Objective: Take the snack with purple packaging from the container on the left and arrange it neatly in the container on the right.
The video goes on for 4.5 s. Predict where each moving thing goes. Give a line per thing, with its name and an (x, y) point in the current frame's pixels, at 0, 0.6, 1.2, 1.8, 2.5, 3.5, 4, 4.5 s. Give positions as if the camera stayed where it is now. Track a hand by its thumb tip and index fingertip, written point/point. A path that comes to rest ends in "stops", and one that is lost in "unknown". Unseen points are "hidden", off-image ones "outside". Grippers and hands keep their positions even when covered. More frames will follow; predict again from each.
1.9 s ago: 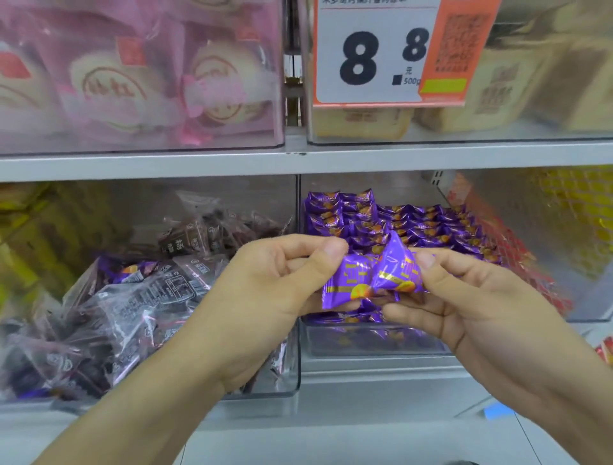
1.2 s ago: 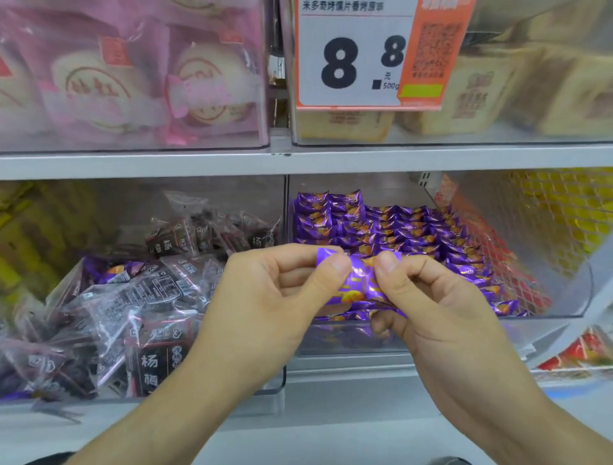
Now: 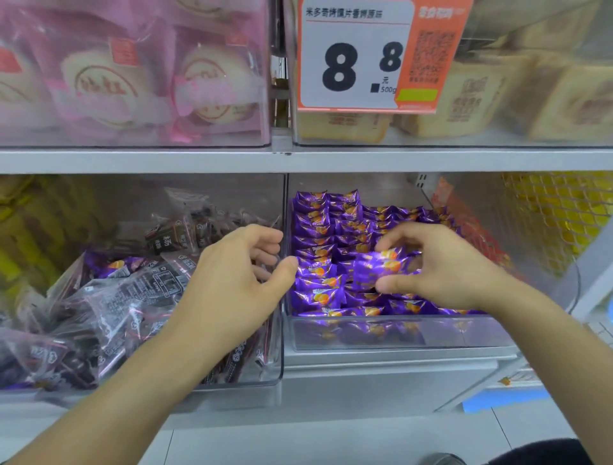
purple candy packet: (375, 268) (368, 289) (367, 290) (363, 292) hidden hidden hidden hidden
purple candy packet: (383, 263) (371, 279) (370, 281) (363, 277) hidden hidden hidden hidden
purple candy packet: (115, 266) (115, 266) (115, 266) (115, 266) (115, 266) (54, 281) (68, 305) (97, 266)
purple candy packet: hidden hidden hidden hidden hidden hidden (102, 264) (132, 252)
left hand: (295, 257)/(286, 234) (293, 255)/(287, 227) (294, 256)/(287, 229) (286, 260)/(285, 240) (97, 298)/(97, 312) (3, 257)/(2, 257) (31, 273)/(30, 293) (27, 244)/(40, 258)
right hand: (373, 288)/(378, 252) (366, 310)/(372, 265) (367, 292)/(363, 277) (371, 286)/(376, 273) (118, 238)/(116, 225) (94, 251)/(65, 243) (100, 265)/(100, 248) (138, 242)/(135, 257)

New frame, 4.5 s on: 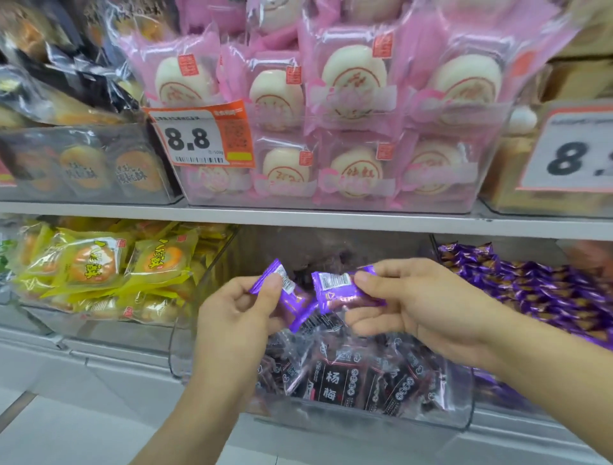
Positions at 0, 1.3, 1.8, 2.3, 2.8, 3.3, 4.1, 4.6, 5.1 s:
purple candy packet: (284, 294) (497, 305) (475, 304) (485, 313) (522, 326) (525, 331) (516, 262) (514, 259) (510, 259)
purple candy packet: (347, 290) (583, 301) (588, 311) (585, 302) (577, 330) (558, 328) (523, 258) (519, 254) (514, 253)
left hand: (276, 276)/(280, 286) (546, 330)/(516, 292) (526, 317)/(510, 289) (562, 336)/(511, 300) (560, 314)/(534, 298) (543, 322)/(549, 299) (472, 319)/(457, 289) (478, 319)/(457, 288) (479, 317)/(458, 287)
right hand: (353, 283)/(347, 294) (599, 309)/(560, 277) (603, 322)/(552, 290) outside/(579, 303) (583, 360)/(571, 314) (567, 374)/(546, 306) (518, 275)/(518, 251) (521, 269)/(521, 254) (523, 266)/(510, 248)

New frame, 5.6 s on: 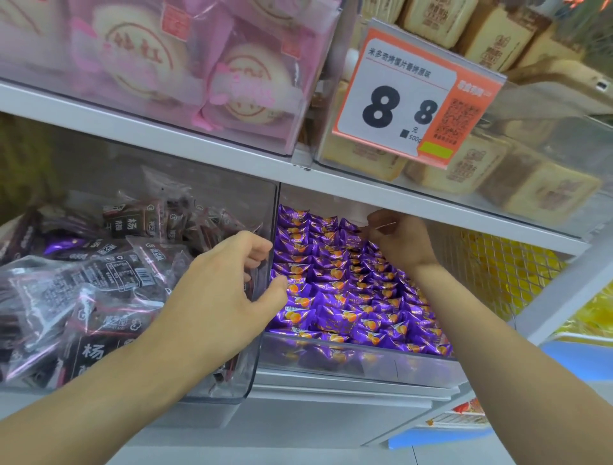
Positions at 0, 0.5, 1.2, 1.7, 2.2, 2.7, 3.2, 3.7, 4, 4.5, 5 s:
purple candy packet: (65, 245) (65, 245) (65, 245) (65, 245) (65, 245) (71, 228) outside outside outside outside (6, 269)
purple candy packet: hidden hidden hidden outside outside outside outside outside outside outside (132, 276)
left hand: (292, 277)/(280, 243) (102, 262)/(100, 224) (18, 260)/(48, 235) (31, 264)/(29, 232) (24, 271)/(16, 239) (18, 258)/(11, 233) outside outside outside outside (11, 301)/(37, 234)
right hand: (365, 229)/(369, 223) (184, 284)/(180, 275) (79, 208)/(71, 201) (85, 175)/(80, 180) (61, 247)/(68, 236) (57, 243)/(60, 221) outside outside outside outside (154, 268)/(122, 261)

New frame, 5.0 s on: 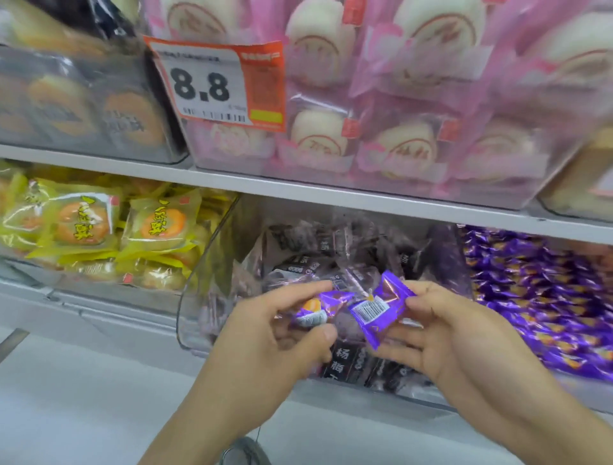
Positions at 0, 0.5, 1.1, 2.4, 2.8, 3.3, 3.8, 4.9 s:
purple candy packet: (322, 308) (505, 331) (498, 315) (553, 307) (598, 317) (593, 318) (573, 339) (543, 345)
purple candy packet: (381, 309) (540, 311) (574, 319) (575, 314) outside (609, 323) (583, 343) (557, 350)
left hand: (334, 331)/(338, 286) (517, 347)/(509, 323) (505, 315)/(509, 302) (571, 307)/(564, 302) (607, 336)/(598, 289) (498, 337)/(485, 299) (497, 334)/(485, 298) (500, 345)/(483, 296)
right hand: (399, 305)/(372, 297) (557, 327)/(515, 310) (570, 359)/(553, 293) (573, 339)/(565, 307) outside (607, 343)/(587, 307) (563, 354)/(548, 337) (538, 353)/(531, 347)

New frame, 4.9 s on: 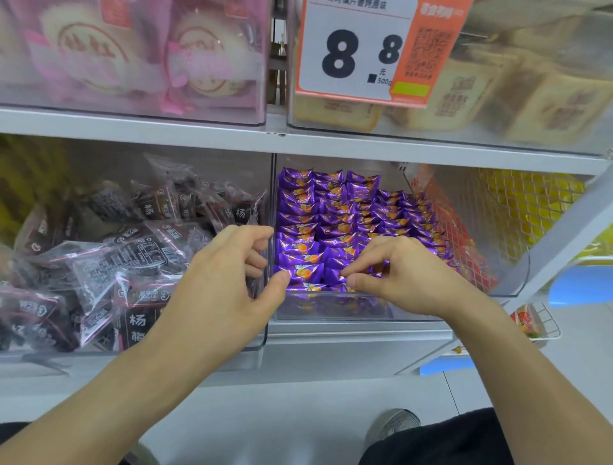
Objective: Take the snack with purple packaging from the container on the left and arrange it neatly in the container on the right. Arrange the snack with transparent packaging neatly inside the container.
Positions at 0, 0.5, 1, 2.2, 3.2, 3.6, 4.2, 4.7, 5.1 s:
clear packet of dried bayberry: hidden hidden hidden (39, 238) outside outside outside outside outside
clear packet of dried bayberry: hidden hidden hidden (42, 188) (51, 192) (55, 193) outside outside outside
left hand: (288, 275)/(279, 231) (260, 279)/(266, 246) (62, 374)/(37, 356) (61, 248)/(56, 222) outside outside outside outside outside
right hand: (345, 279)/(341, 276) (324, 276)/(313, 261) (160, 379)/(161, 355) (88, 180)/(89, 163) (68, 191)/(81, 186) (95, 184)/(90, 171) (31, 272)/outside (27, 311)/outside outside/(10, 220)

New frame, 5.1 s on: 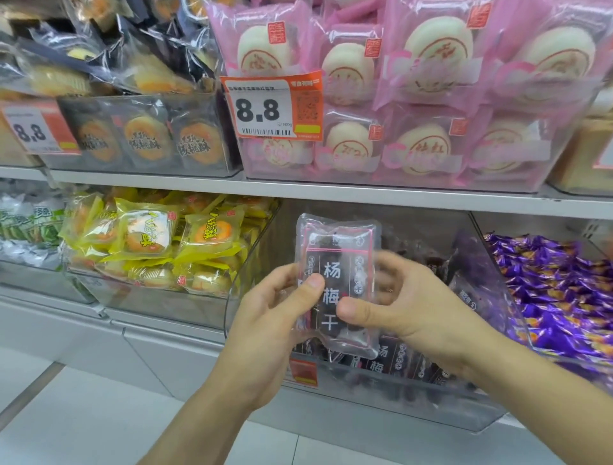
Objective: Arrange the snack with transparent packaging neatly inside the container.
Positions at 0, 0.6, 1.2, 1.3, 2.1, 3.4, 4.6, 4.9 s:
clear packet of dried bayberry: (328, 286) (333, 252) (306, 238) (299, 245) (287, 252) (294, 239) stops
clear packet of dried bayberry: (340, 286) (320, 256) (300, 241) (293, 247) (278, 256) (291, 242) stops
clear packet of dried bayberry: hidden hidden (336, 265) (336, 265) (336, 265) (333, 260) (361, 251) (346, 285)
left hand: (325, 283)/(328, 274) (319, 286)/(295, 253) (332, 300)/(317, 277) (332, 301)/(317, 275) (331, 300)/(315, 279) (329, 297)/(319, 278) (319, 278)/(312, 257) (316, 242)/(313, 248)
right hand: (338, 316)/(337, 256) (341, 270)/(349, 230) (303, 251)/(318, 211) (301, 257)/(316, 216) (306, 239)/(308, 226) (329, 280)/(363, 278) (375, 232)/(378, 216) (367, 256)/(357, 236)

